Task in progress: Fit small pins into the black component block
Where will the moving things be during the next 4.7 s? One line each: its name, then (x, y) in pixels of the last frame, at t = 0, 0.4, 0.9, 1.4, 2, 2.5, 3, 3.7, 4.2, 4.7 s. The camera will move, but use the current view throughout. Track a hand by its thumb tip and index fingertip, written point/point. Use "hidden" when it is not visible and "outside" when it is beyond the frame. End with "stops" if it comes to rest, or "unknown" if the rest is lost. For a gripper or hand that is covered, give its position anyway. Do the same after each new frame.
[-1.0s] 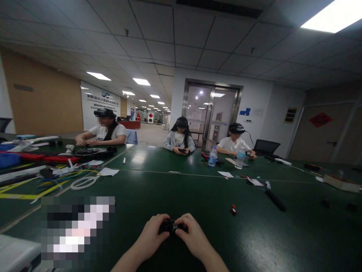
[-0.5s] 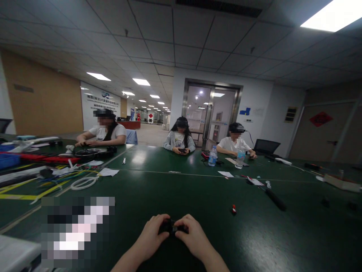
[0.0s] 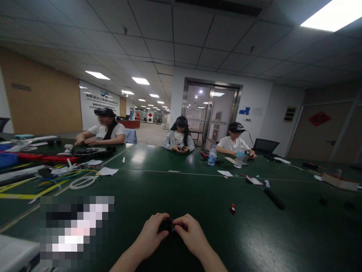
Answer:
right hand: (177, 227)/(172, 225) (182, 223)/(176, 216) (179, 230)/(177, 216) (178, 230)/(175, 219) (177, 229)/(173, 220) (176, 230)/(172, 220) (176, 230)/(172, 221) stops

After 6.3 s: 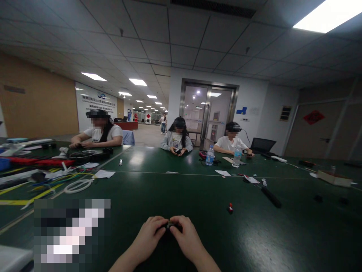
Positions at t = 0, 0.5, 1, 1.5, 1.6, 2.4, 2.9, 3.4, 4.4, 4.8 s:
small metal pin piece: (169, 224) (171, 220) (184, 204) (199, 198) (203, 197) (223, 198) (227, 200) (226, 199) (222, 196) (218, 196)
left hand: (165, 229)/(171, 224) (164, 230)/(171, 224) (164, 230)/(170, 222) (164, 229)/(169, 221) (164, 229)/(169, 220) (163, 230)/(168, 220) (163, 230)/(168, 219) (163, 233)/(167, 218) (166, 238)/(169, 220) (165, 238)/(169, 222)
right hand: (173, 228)/(170, 222) (174, 223)/(172, 216) (186, 208)/(185, 200) (202, 200)/(202, 194) (204, 199)/(204, 193) (226, 198)/(226, 195) (230, 199)/(229, 196) (229, 199)/(227, 197) (224, 197)/(224, 196) (220, 197)/(220, 194)

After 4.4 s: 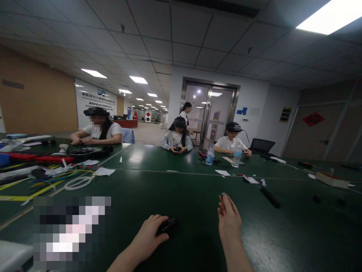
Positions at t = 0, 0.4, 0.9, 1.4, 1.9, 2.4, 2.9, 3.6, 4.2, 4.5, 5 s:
black component block: (167, 226) (167, 228) (167, 220) (166, 216) (168, 217) (169, 221) (169, 222) (172, 222) (172, 218) stops
small metal pin piece: (222, 196) (218, 195) (213, 195) (205, 196) (192, 199) (173, 217) (172, 220) (172, 220) (172, 216) stops
left hand: (166, 236)/(169, 219) (166, 236)/(170, 221) (168, 230)/(170, 216) (165, 224)/(166, 209) (170, 228)/(169, 213) (170, 229)/(170, 214) (169, 230)/(170, 216) (170, 227)/(170, 216) (169, 221)/(169, 213) (168, 218)/(168, 215) (166, 217)/(168, 214)
right hand: (224, 197)/(224, 195) (220, 196)/(221, 194) (215, 197)/(215, 193) (206, 198)/(206, 193) (194, 202)/(193, 196) (176, 223)/(173, 217) (176, 226)/(171, 220) (176, 230)/(173, 215) (175, 223)/(174, 209) stops

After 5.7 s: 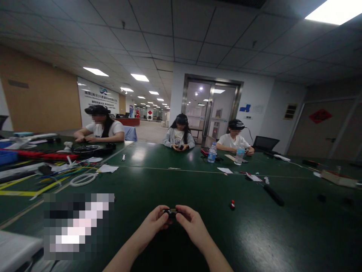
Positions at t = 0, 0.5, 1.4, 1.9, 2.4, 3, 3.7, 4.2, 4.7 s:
black component block: (172, 214) (173, 214) (172, 214) (172, 215) (173, 215) (173, 217) (170, 214) (166, 216) (170, 221)
small metal pin piece: (173, 211) (173, 211) (173, 211) (174, 213) (174, 214) (175, 214) (188, 202) (199, 196) (211, 193)
right hand: (176, 215)/(175, 206) (178, 213)/(176, 204) (177, 213)/(175, 206) (175, 218)/(174, 208) (177, 218)/(174, 212) (177, 217)/(175, 213) (189, 205)/(188, 200) (202, 198)/(200, 193) (214, 194)/(212, 190)

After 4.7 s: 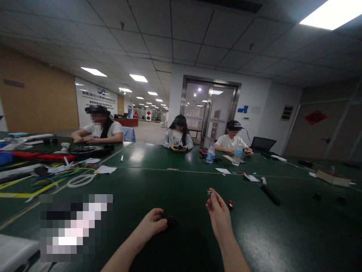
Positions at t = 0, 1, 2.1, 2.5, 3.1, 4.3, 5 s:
small metal pin piece: (209, 193) (213, 194) (210, 195) (205, 197) (180, 212) (174, 221) (172, 220)
left hand: (168, 219)/(165, 211) (168, 222)/(166, 223) (164, 227)/(165, 227) (166, 230)/(166, 231) (164, 233)/(166, 230) (164, 233)/(166, 231) (164, 228)/(167, 212)
right hand: (212, 194)/(210, 190) (216, 194)/(216, 191) (211, 195)/(211, 193) (206, 197)/(206, 195) (181, 213)/(180, 209) (178, 223)/(173, 220) (178, 229)/(176, 211)

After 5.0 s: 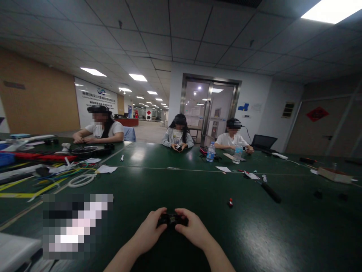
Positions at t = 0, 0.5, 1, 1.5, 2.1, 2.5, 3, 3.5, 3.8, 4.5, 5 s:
small metal pin piece: (172, 218) (172, 219) (171, 218) (172, 219) (171, 220) (170, 221) (171, 220) (172, 217) (177, 212) (193, 196) (201, 194)
left hand: (164, 226)/(167, 211) (165, 225)/(170, 214) (165, 224)/(168, 214) stops
right hand: (178, 227)/(176, 210) (177, 227)/(175, 213) (176, 227)/(174, 215) (174, 225)/(170, 216) (173, 227)/(170, 219) (173, 226)/(170, 220) (174, 225)/(171, 218) (175, 220)/(173, 212) (179, 214)/(177, 206) (195, 199)/(194, 193) (203, 195)/(203, 190)

